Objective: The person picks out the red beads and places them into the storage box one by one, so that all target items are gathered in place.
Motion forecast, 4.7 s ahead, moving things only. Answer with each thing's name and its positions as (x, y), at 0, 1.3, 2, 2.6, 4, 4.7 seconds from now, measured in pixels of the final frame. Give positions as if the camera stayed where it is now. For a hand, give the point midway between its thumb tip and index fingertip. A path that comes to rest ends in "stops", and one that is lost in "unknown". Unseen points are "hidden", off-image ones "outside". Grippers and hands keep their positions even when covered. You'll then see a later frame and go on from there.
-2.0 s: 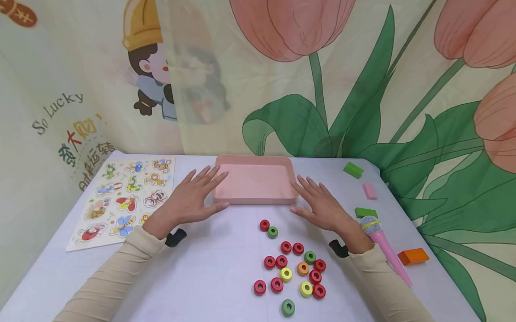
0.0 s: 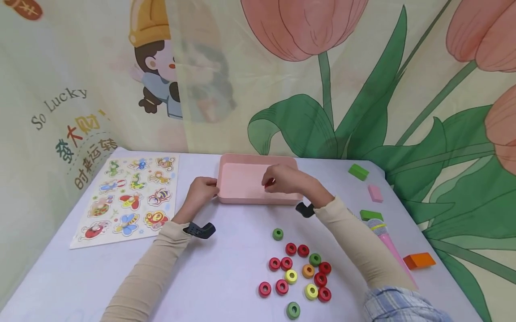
red bead: (303, 250) (303, 250) (303, 250) (304, 233) (241, 176) (243, 176)
right hand: (264, 192) (263, 176) (294, 252) (297, 238) (238, 181) (290, 198)

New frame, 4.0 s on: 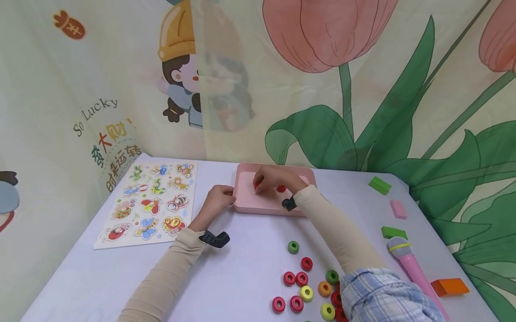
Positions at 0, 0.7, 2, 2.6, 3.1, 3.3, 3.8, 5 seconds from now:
red bead: (342, 286) (342, 286) (339, 235) (273, 168) (264, 175) stops
right hand: (253, 190) (306, 210) (336, 234) (272, 169) (262, 175) (263, 177) (267, 171) (302, 254)

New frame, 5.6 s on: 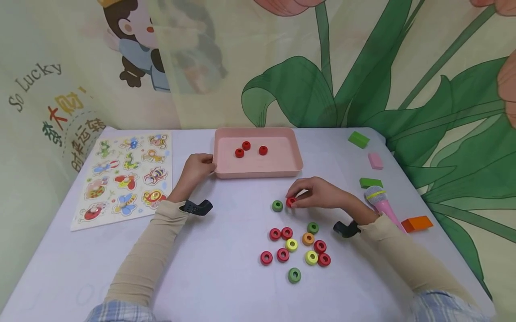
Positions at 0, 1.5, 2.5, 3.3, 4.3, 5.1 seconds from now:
red bead: (290, 202) (272, 144) stops
red bead: (275, 234) (275, 234) (275, 234) (273, 231) (259, 147) (251, 156)
right hand: (288, 202) (269, 142) (272, 182) (270, 236) (257, 147) (246, 154)

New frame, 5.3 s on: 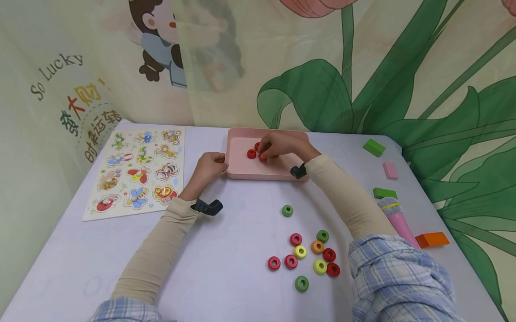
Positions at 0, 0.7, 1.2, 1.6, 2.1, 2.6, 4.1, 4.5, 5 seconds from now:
red bead: (333, 269) (333, 269) (333, 269) (333, 269) (334, 267) (340, 213) (241, 143) stops
right hand: (258, 156) (263, 152) (306, 204) (336, 260) (332, 269) (339, 215) (238, 143) (239, 145) (253, 145)

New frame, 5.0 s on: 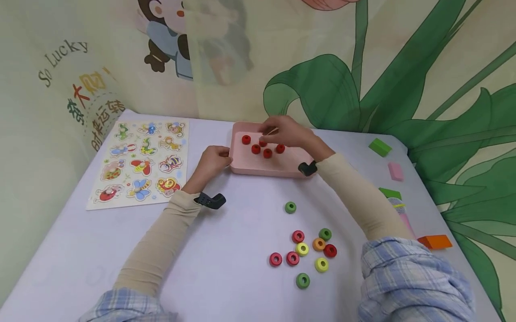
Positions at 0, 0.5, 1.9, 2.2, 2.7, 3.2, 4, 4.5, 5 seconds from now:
red bead: (276, 259) (276, 259) (283, 137) (270, 136) (273, 139) stops
red bead: (298, 236) (298, 236) (298, 236) (298, 236) (298, 236) (298, 236) (298, 236) (297, 234) (297, 197)
right hand: (258, 140) (270, 238) (277, 141) (266, 136) (268, 141) (268, 140) (285, 203) (289, 240) (292, 202)

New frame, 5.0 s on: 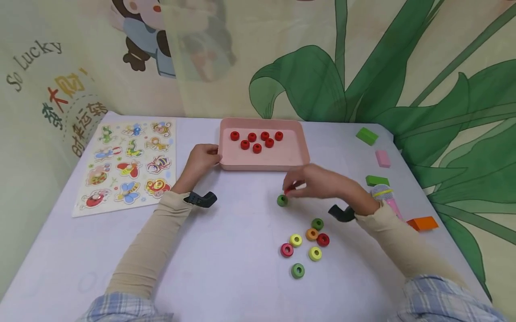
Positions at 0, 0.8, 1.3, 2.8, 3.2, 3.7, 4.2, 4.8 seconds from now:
red bead: (289, 191) (279, 145) stops
red bead: (287, 250) (287, 250) (287, 250) (285, 249) (284, 236) (258, 136) (262, 144) (251, 151)
right hand: (284, 196) (273, 145) (274, 146) (279, 253) (277, 242) (253, 148) (257, 148) (256, 157)

